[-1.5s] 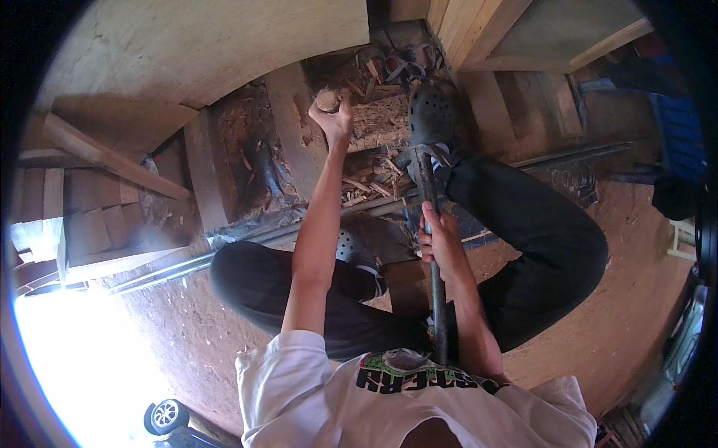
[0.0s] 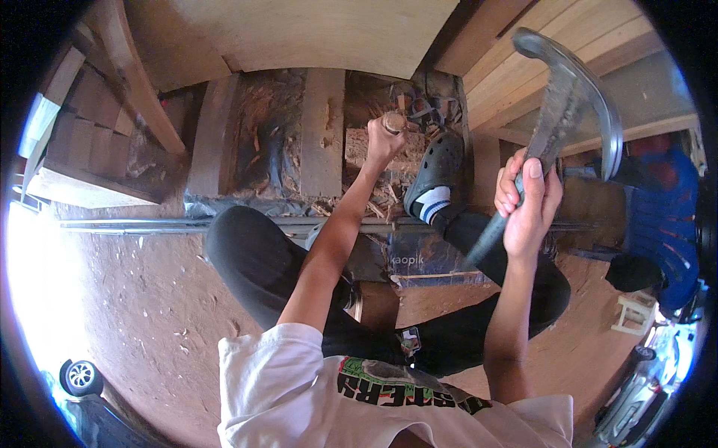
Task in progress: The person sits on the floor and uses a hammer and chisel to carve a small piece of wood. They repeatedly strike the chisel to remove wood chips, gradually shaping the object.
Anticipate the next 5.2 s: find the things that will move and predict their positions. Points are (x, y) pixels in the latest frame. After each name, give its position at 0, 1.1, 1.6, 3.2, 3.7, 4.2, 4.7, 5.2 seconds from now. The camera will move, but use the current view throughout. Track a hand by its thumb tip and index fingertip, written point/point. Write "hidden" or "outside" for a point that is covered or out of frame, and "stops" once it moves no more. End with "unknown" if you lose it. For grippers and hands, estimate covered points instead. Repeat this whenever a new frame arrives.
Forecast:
claw hammer with long metal handle: (546, 140) (536, 155) (528, 160) (465, 203) (455, 206) (452, 220) (444, 230) (433, 240)
chisel with round wooden handle: (392, 125) (411, 144) (413, 148) (415, 146) (367, 130) (358, 121) (343, 132) (354, 127)
left hand: (403, 127)/(400, 128) (418, 149)/(410, 140) (421, 154)/(409, 140) (423, 153)/(417, 138) (373, 103)/(369, 108) (367, 109)/(363, 114) (338, 107)/(336, 110) (367, 116)/(363, 121)
right hand: (527, 161)/(516, 174) (548, 166)/(520, 189) (530, 170)/(511, 196) (470, 191)/(459, 213) (460, 193)/(448, 215) (457, 197)/(446, 220) (444, 205)/(436, 228) (425, 214)/(426, 232)

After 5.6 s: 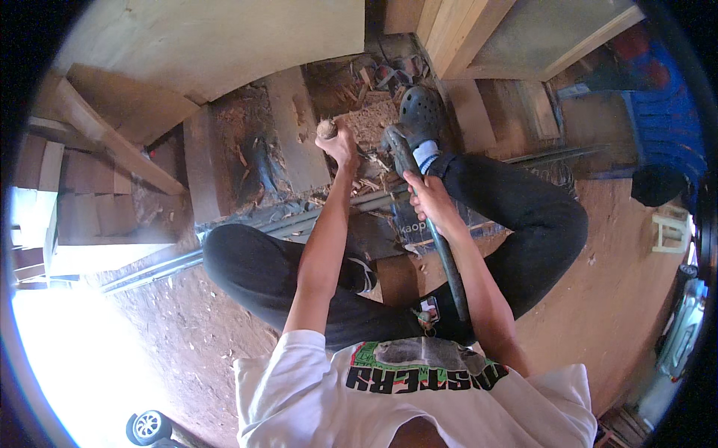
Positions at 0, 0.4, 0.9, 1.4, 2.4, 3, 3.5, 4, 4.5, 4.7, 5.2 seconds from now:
claw hammer with long metal handle: (422, 202) (426, 201) (424, 203) (423, 203) (430, 203) (424, 202) (424, 201) (402, 115) (393, 111) (409, 19) (434, 26)
chisel with round wooden handle: (329, 132) (327, 132) (345, 149) (334, 133) (306, 117) (312, 106) (312, 107) (325, 109) (340, 109) (342, 107) (353, 110)
left hand: (340, 118)/(330, 123) (332, 112)/(333, 122) (344, 136)/(339, 138) (338, 117)/(335, 121) (316, 97)/(310, 107) (325, 89)/(322, 101) (324, 92)/(323, 102) (338, 99)/(335, 105) (348, 104)/(343, 104) (352, 105)/(346, 106) (361, 111)/(354, 108)
right hand: (404, 173)/(414, 189) (409, 174)/(419, 189) (405, 175)/(417, 190) (407, 175)/(416, 189) (408, 174)/(419, 187) (405, 177)/(419, 189) (404, 178)/(418, 189) (378, 115)/(397, 132) (364, 92)/(383, 109) (400, 25)/(402, 54) (435, 33)/(429, 64)

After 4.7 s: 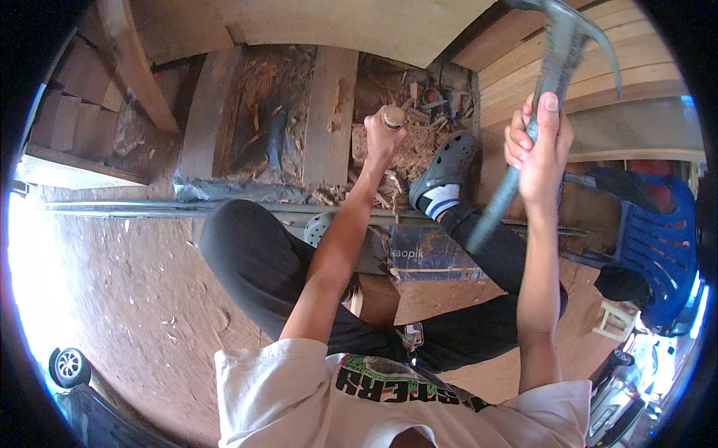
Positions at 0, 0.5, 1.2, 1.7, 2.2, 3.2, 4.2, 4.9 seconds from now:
claw hammer with long metal handle: (544, 106) (561, 128) (486, 208) (466, 218) (471, 243) (451, 268) (451, 267) (455, 264)
chisel with round wooden handle: (393, 119) (399, 124) (390, 104) (364, 115) (349, 129) (364, 169) (363, 148) (397, 189)
left hand: (403, 121)/(397, 119) (406, 130)/(400, 123) (401, 100)/(391, 104) (373, 88)/(371, 95) (363, 116)/(359, 120) (377, 150)/(369, 152) (384, 127)/(373, 142) (419, 189)/(414, 192)
right hand: (538, 109)/(515, 126) (560, 136)/(535, 150) (490, 192)/(479, 213) (468, 200)/(459, 222) (475, 221)/(464, 239) (456, 237)/(445, 249) (458, 235)/(447, 249) (463, 233)/(453, 248)

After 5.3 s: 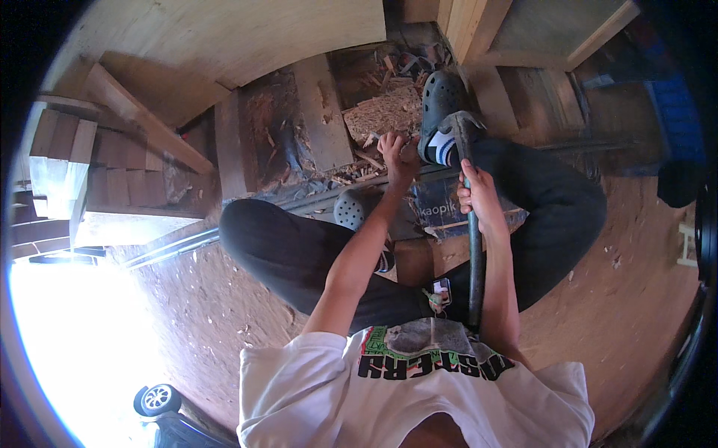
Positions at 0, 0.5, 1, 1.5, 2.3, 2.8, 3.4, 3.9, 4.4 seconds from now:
claw hammer with long metal handle: (471, 196) (472, 196) (474, 199) (467, 198) (458, 197) (508, 62) (513, 50) (439, 141) (425, 135)
chisel with round wooden handle: (396, 147) (403, 161) (317, 105) (329, 99) (346, 102) (357, 103) (372, 108) (354, 107) (340, 107)
left hand: (417, 140)/(410, 141) (421, 152)/(415, 153) (331, 85)/(324, 98) (343, 83)/(322, 89) (365, 92)/(353, 93) (373, 101)/(367, 105) (383, 108)/(378, 106) (370, 98)/(363, 101) (335, 70)/(332, 77)
right hand: (464, 161)/(465, 180) (464, 159)/(465, 178) (465, 163)/(467, 181) (460, 166)/(461, 184) (445, 164)/(453, 184) (569, 24)/(497, 42) (534, 24)/(497, 49) (430, 126)/(436, 149) (414, 128)/(411, 138)

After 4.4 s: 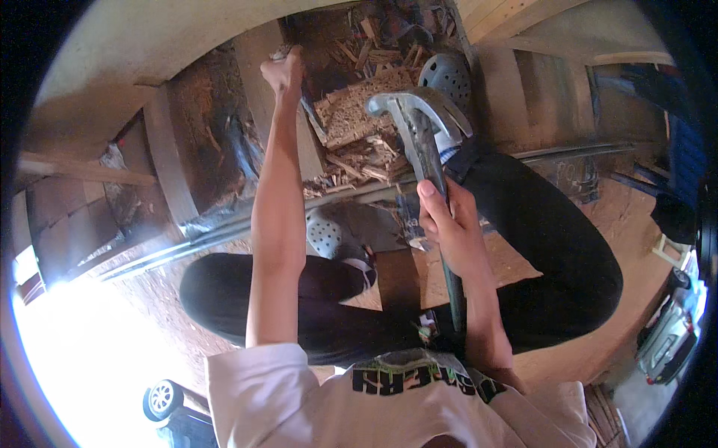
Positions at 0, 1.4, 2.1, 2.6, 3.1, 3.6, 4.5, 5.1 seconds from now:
claw hammer with long metal handle: (433, 185) (451, 192) (410, 185) (433, 186) (441, 176) (456, 192) (436, 210) (565, 190)
chisel with round wooden handle: (301, 95) (296, 103) (355, 106) (361, 114) (366, 104) (362, 81) (288, 102) (323, 97)
left hand: (292, 45)/(289, 55) (311, 84)/(308, 97) (373, 110)/(367, 103) (376, 119)/(370, 95) (377, 112)/(369, 100) (375, 73)/(353, 68) (284, 69)/(285, 83) (344, 86)/(334, 100)
right hand: (420, 181)/(411, 180) (441, 179)/(445, 199) (387, 177)/(410, 173) (412, 175)/(421, 184) (422, 154)/(430, 176) (462, 170)/(449, 189) (429, 182)/(429, 203) (528, 237)/(496, 222)

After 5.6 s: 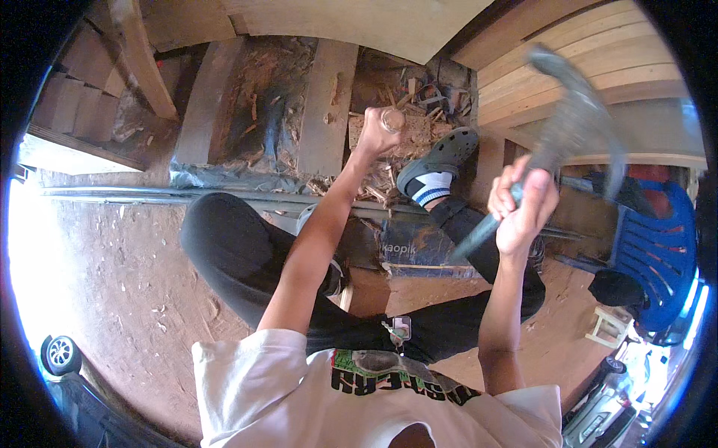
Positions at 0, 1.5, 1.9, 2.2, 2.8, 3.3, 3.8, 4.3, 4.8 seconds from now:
claw hammer with long metal handle: (542, 162) (445, 210) (449, 216) (446, 220) (441, 227) (437, 229) (435, 228) (434, 229) (466, 169)
chisel with round wooden handle: (390, 121) (375, 108) (350, 96) (350, 85) (340, 97) (343, 101) (341, 103) (343, 103) (363, 109)
left hand: (403, 126)/(395, 125) (405, 84)/(394, 87) (367, 63)/(360, 73) (369, 75)/(359, 84) (357, 87)/(346, 91) (359, 90)/(349, 102) (356, 91)/(347, 103) (358, 91)/(351, 103) (380, 101)/(372, 111)
right hand: (535, 173)/(514, 180) (447, 194)/(438, 214) (446, 199)/(442, 217) (443, 202)/(439, 218) (437, 204)/(435, 219) (432, 206)/(429, 222) (427, 206)/(427, 223) (425, 207)/(426, 222) (461, 160)/(451, 182)

